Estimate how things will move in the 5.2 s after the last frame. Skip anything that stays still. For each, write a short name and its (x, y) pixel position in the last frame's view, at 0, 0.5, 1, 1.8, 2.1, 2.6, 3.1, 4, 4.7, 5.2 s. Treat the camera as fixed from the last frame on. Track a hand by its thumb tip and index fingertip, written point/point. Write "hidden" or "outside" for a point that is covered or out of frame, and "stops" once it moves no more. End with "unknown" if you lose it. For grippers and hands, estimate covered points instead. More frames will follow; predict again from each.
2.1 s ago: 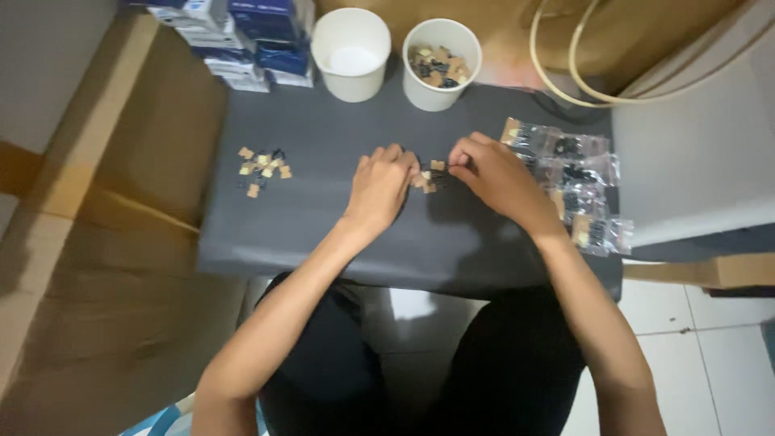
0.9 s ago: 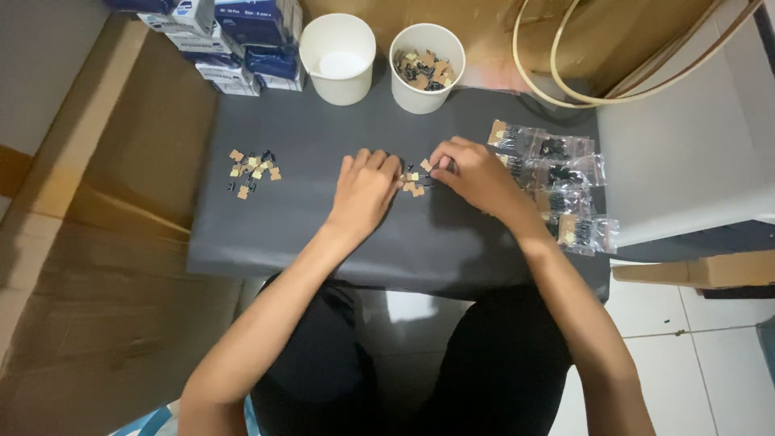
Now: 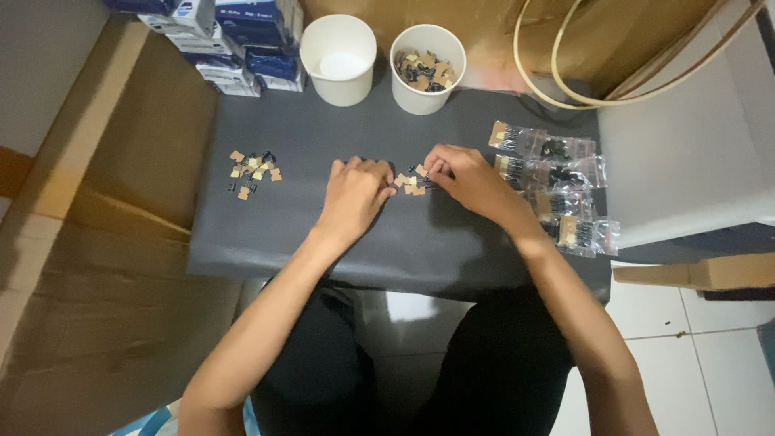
left hand: (390, 192)/(387, 185) (381, 202)/(377, 187) (381, 200)/(377, 191) (260, 164)/(251, 151) (246, 175)/(231, 167) (245, 170)/(231, 164) (347, 175)/(341, 177) (389, 168)/(382, 175) (383, 168)/(379, 174) (367, 169)/(365, 170)
right hand: (431, 177)/(428, 172) (431, 182)/(428, 170) (428, 184)/(428, 177) (321, 190)/(317, 181) (263, 166)/(244, 156) (276, 161)/(275, 155) (357, 176)/(361, 172) (441, 178)/(442, 173) (408, 187)/(419, 175) (379, 176)/(383, 160)

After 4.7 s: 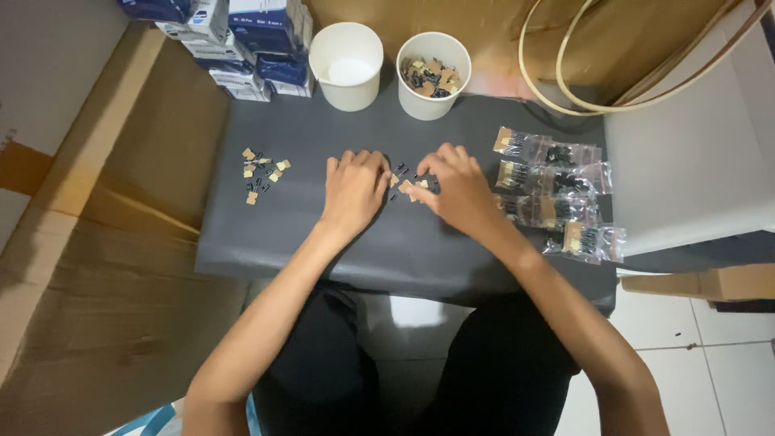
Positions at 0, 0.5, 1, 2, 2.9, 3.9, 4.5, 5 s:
small clear zip bag: hidden hidden hidden hidden hidden (492, 111) (406, 137) (406, 141)
left hand: (387, 171)/(382, 177) (370, 171)/(369, 173) (261, 202)/(249, 188) (350, 191)/(345, 177) (492, 124)/(497, 100) (486, 135)/(494, 119) (401, 137)/(408, 141) (393, 140)/(401, 148)
right hand: (411, 190)/(422, 178) (383, 179)/(387, 163) (279, 185)/(274, 170) (377, 192)/(383, 182) (520, 104)/(533, 103) (501, 108)/(512, 120) (417, 142)/(416, 150) (421, 160)/(418, 149)

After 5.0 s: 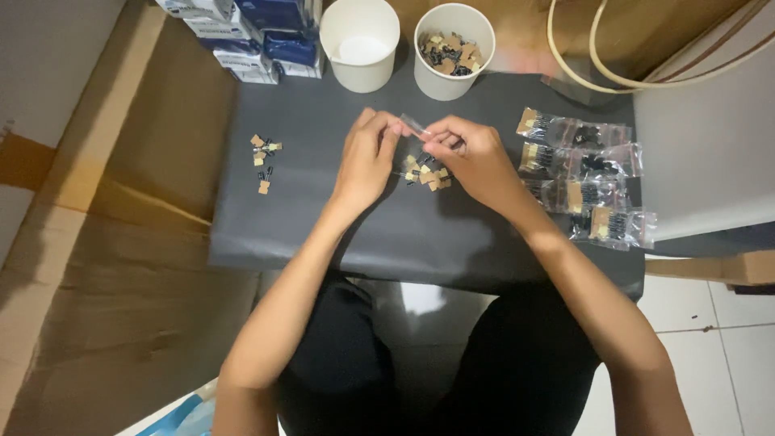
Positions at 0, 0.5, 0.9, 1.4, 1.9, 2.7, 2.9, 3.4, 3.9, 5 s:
small clear zip bag: (413, 128) (417, 128) (423, 126) (418, 130) (411, 147) (413, 134) (413, 133) (401, 126) (393, 123) (412, 146)
black capacitors on tan tape: hidden hidden hidden hidden hidden hidden hidden (428, 168) (428, 168) (414, 151)
left hand: (399, 127)/(407, 136) (428, 158)/(415, 102) (434, 156)/(411, 100) (430, 156)/(416, 109) (432, 161)/(429, 112) (428, 156)/(424, 113) (421, 153)/(418, 115) (418, 141)/(407, 111) (409, 133)/(400, 108) (417, 170)/(420, 125)
right hand: (428, 148)/(425, 137) (428, 145)/(428, 131) (432, 138)/(441, 106) (423, 143)/(424, 126) (418, 143)/(406, 140) (434, 134)/(408, 139) (439, 132)/(412, 138) (445, 128)/(432, 99) (443, 165)/(439, 155) (438, 147)/(441, 143)

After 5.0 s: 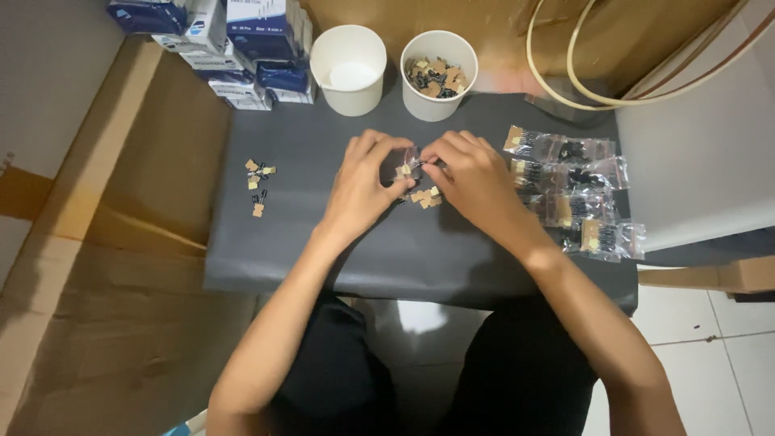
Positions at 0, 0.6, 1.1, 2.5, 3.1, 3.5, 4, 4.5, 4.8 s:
small clear zip bag: (403, 167) (400, 157) (376, 147) (416, 173) (415, 190) (412, 173) (392, 155) (401, 155) (407, 157)
black capacitors on tan tape: (404, 172) (385, 163) hidden (410, 191) (420, 208) (402, 191) (389, 183) hidden hidden
black capacitors on yellowish tape: hidden hidden (403, 184) (433, 145) (414, 182) (415, 188) (391, 180) hidden hidden
left hand: (409, 190)/(410, 147) (417, 174)/(413, 132) (384, 165)/(392, 117) (387, 157)/(439, 159) (405, 169)/(446, 167) (388, 151)/(437, 151) (370, 138)/(412, 120) (389, 148)/(428, 130) (391, 148)/(428, 119)
right hand: (428, 167)/(430, 164) (433, 146)/(423, 135) (423, 176)/(420, 163) (444, 139)/(453, 137) (421, 165)/(421, 162) (429, 156)/(425, 146) (407, 182)/(404, 177) (402, 175)/(402, 170) (396, 178)/(396, 169)

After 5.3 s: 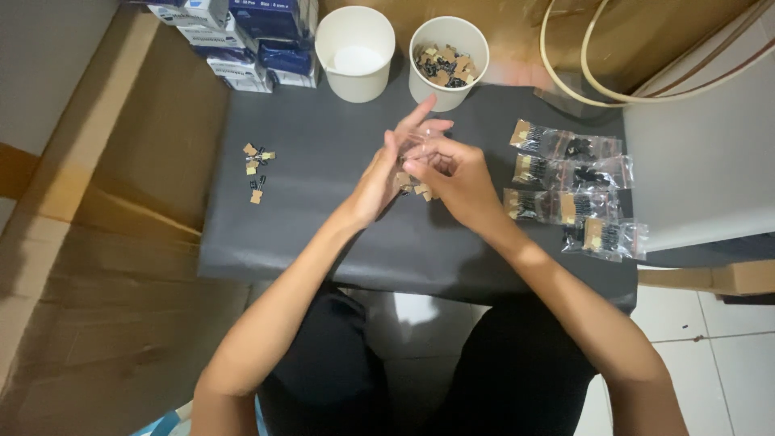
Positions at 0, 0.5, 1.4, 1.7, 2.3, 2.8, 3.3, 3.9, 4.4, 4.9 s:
small clear zip bag: (417, 145) (428, 131) (409, 170) (396, 164) (383, 141) (331, 115) (411, 175) (407, 152) (400, 154) (411, 163)
black capacitors on tan tape: hidden (420, 164) (402, 191) (394, 176) (389, 168) (346, 147) (396, 191) hidden hidden hidden
black capacitors on yellowish tape: hidden hidden (402, 186) (399, 178) (393, 163) (346, 143) (413, 186) hidden hidden hidden
black capacitors on tan tape: hidden hidden hidden (417, 177) (418, 159) (419, 145) (453, 118) (439, 137) (424, 160) (420, 158)
left hand: (388, 132)/(431, 98) (425, 145)/(426, 133) (383, 130)/(442, 135) (378, 129)/(416, 120) (332, 119)/(399, 102) (294, 92)/(327, 83) (387, 133)/(442, 149) (431, 175)/(426, 117) (435, 183)/(417, 118) (444, 191)/(435, 127)
right hand: (407, 168)/(409, 159) (424, 145)/(426, 146) (412, 183)/(406, 185) (423, 160)/(414, 160) (430, 175)/(432, 158) (436, 154)/(436, 147) (473, 118)/(488, 105) (459, 139)/(462, 140) (437, 170)/(439, 192) (430, 169)/(434, 174)

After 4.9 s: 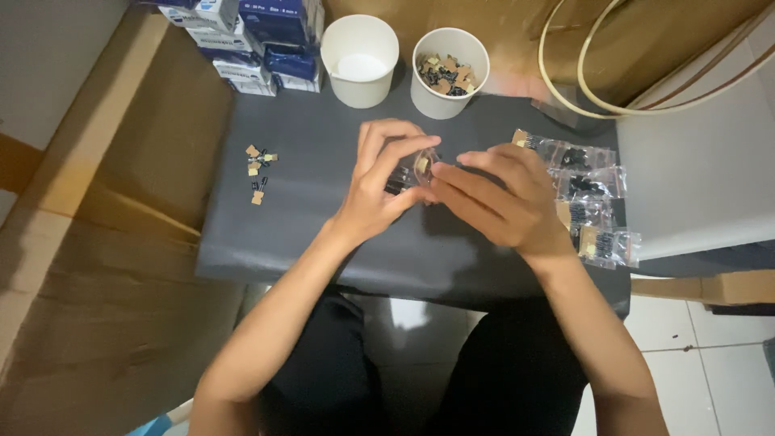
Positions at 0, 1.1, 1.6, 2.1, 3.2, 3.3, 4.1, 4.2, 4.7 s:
black capacitors on tan tape: (424, 165) (406, 168) (400, 168) (394, 168) (397, 168) (396, 165) hidden hidden hidden
black capacitors on tan tape: (454, 176) (454, 176) (454, 176) (454, 176) (456, 167) (457, 157) (426, 161) (426, 161) (405, 159)
left hand: (445, 198)/(438, 135) (450, 190)/(440, 133) (448, 187)/(437, 137) (441, 181)/(429, 124) (446, 190)/(426, 128) (446, 181)/(426, 125) (453, 189)/(445, 138) (454, 191)/(445, 139) (448, 179)/(431, 127)
right hand: (433, 176)/(437, 181) (440, 162)/(431, 152) (451, 164)/(430, 129) (472, 153)/(454, 122) (466, 173)/(479, 174) (464, 173)/(476, 172) (437, 165)/(441, 158) (435, 163)/(440, 160) (451, 157)/(432, 161)

